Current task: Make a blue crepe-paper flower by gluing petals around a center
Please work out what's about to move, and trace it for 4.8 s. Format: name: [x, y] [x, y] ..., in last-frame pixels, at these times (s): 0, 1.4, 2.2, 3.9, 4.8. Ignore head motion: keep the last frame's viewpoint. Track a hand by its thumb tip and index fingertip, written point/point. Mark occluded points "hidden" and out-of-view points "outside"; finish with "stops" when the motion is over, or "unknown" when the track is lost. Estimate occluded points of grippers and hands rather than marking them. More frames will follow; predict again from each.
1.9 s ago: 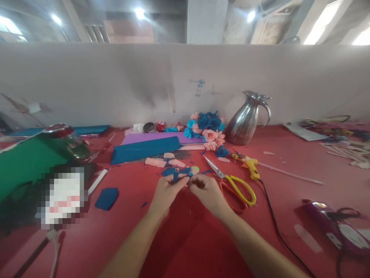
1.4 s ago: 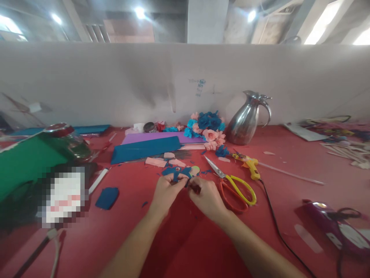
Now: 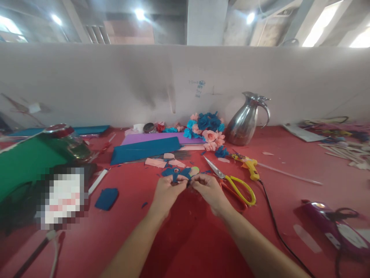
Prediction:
blue crepe-paper flower bud: [176, 176] [177, 176] [152, 163] [178, 178] [179, 179]
yellow hot glue gun: [250, 166] [250, 166] [250, 166] [247, 162] [228, 192]
blue crepe-paper petal: hidden hidden [190, 176] [190, 193] [187, 197]
left hand: [187, 182]/[189, 182] [187, 182]/[189, 182] [165, 166]/[165, 165] [188, 188]/[185, 187] [187, 193]/[181, 191]
right hand: [191, 183]/[190, 184] [191, 183]/[191, 185] [199, 180]/[202, 180] [246, 160]/[247, 161] [228, 200]/[227, 197]

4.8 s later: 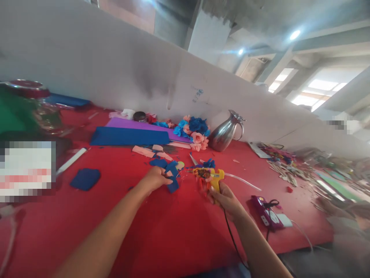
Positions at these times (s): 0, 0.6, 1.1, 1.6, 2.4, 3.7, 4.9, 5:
yellow hot glue gun: [214, 177] [199, 188] [200, 186] [203, 184] [234, 167] hidden [230, 170] [230, 170]
blue crepe-paper petal: [173, 185] [172, 185] [173, 186] [173, 185] [171, 185] [171, 186] [176, 179] [176, 178]
left hand: [173, 182]/[169, 180] [171, 184]/[169, 183] [170, 185]/[169, 184] [170, 186]/[170, 184] [169, 183]/[168, 183] [168, 185]/[171, 182] [179, 177]/[179, 177] [178, 177]/[178, 178]
right hand: [211, 186]/[207, 186] [196, 194]/[200, 208] [197, 192]/[204, 204] [199, 189]/[204, 202] [228, 167]/[228, 172] unknown

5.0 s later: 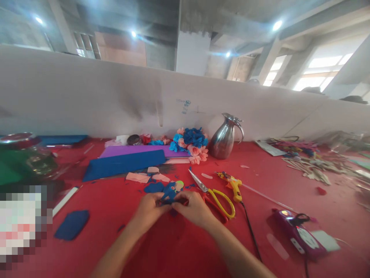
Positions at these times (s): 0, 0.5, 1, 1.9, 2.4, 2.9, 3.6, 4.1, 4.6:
blue crepe-paper flower bud: [168, 196] [164, 178] [173, 183] [179, 185] stops
blue crepe-paper petal: [173, 206] [183, 185] [185, 182] [182, 184] [180, 186] [179, 188] [180, 189] [177, 189] [176, 189]
left hand: [175, 206]/[175, 206] [166, 188]/[168, 192] [177, 193]/[177, 199] [181, 196]/[182, 200] [181, 196]/[182, 201] [180, 196]/[183, 200] [179, 197]/[182, 199] stops
right hand: [175, 206]/[170, 205] [186, 184]/[184, 187] [189, 182]/[189, 184] [184, 185]/[183, 190] [184, 190]/[182, 190] [181, 193]/[181, 191] [180, 195]/[178, 189] [189, 188]/[187, 184] [178, 197]/[176, 192]

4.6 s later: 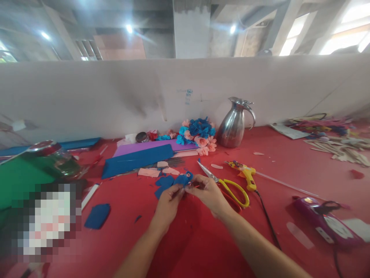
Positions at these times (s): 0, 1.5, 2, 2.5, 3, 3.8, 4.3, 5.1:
blue crepe-paper flower bud: [186, 178] [184, 175] [180, 177] [178, 176] [182, 178] [181, 180] stops
left hand: [186, 189]/[191, 189] [182, 186]/[184, 182] [183, 186]/[185, 183] [182, 186]/[183, 183] [184, 187]/[182, 190] [183, 190]/[185, 185] stops
right hand: [186, 189]/[184, 184] [184, 186]/[183, 190] [183, 190]/[179, 192] [187, 187]/[181, 192] stops

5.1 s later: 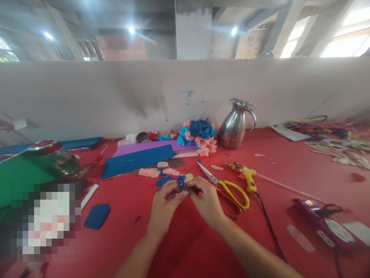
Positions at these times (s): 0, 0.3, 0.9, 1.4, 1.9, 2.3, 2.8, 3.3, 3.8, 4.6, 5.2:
blue crepe-paper flower bud: [182, 182] [179, 185] [177, 183] [179, 181] [181, 181] [178, 176] [184, 176] [183, 180] [181, 184] [197, 169] [201, 166]
blue crepe-paper petal: [182, 184] [179, 186] [178, 184] [179, 183] [181, 182] [179, 177] [184, 178] [183, 181] [181, 185] [198, 169] [201, 167]
stack of blue crepe-paper petals: [97, 215] [97, 215] [97, 215] [97, 215] [97, 215] [97, 215] [97, 215] [97, 215] [97, 215] [99, 218] [153, 212]
left hand: [187, 192]/[186, 185] [185, 191]/[186, 186] [183, 189]/[185, 185] [184, 188]/[187, 187] [183, 189]/[187, 189] [181, 186]/[183, 188] [185, 189]/[187, 187] [185, 190]/[185, 191] [184, 190]/[187, 186] [125, 207]/[120, 199] [174, 234]/[172, 210]
right hand: [187, 189]/[183, 191] [186, 189]/[182, 193] [184, 191]/[182, 193] [185, 192]/[182, 195] [185, 192]/[181, 195] [186, 190]/[182, 191] [188, 187]/[185, 187] [183, 191]/[182, 189] [183, 190]/[180, 189] [193, 181]/[193, 181] [197, 177]/[198, 178]

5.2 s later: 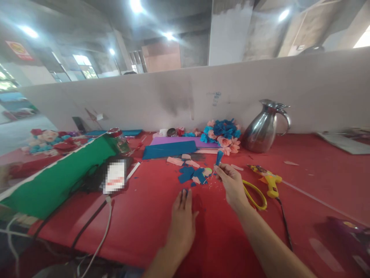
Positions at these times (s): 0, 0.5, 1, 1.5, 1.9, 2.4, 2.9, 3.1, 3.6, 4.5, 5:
blue crepe-paper flower bud: [219, 158] [205, 163] [198, 171] [174, 156] [170, 153] [177, 156] [186, 169] [184, 167] [180, 164] [202, 182] [204, 186]
yellow hot glue gun: [271, 181] [271, 181] [271, 181] [271, 181] [271, 181] [271, 181] [271, 181] [271, 181] [271, 181] [271, 181] [278, 169]
blue crepe-paper petal: [219, 159] [205, 164] [198, 171] [174, 156] [170, 153] [177, 157] [186, 169] [184, 168] [180, 164] [202, 182] [204, 186]
stack of blue crepe-paper petals: [176, 187] [205, 193] stops
left hand: [191, 208]/[191, 190] [201, 174]/[203, 170] [200, 179]/[202, 180] [179, 163]/[178, 167] [173, 159]/[173, 162] [180, 162]/[179, 165] [200, 178]/[198, 176] [197, 175]/[194, 175] [195, 173]/[192, 172] [211, 195]/[210, 196] [209, 193]/[207, 196]
right hand: [215, 166]/[215, 168] [206, 171]/[205, 175] [198, 179]/[200, 184] [193, 178]/[192, 178] [187, 176]/[188, 174] [194, 172]/[196, 172] [200, 183]/[201, 176] [197, 182]/[200, 174] [207, 186]/[208, 177] [273, 177]/[276, 176] [268, 176]/[270, 177]

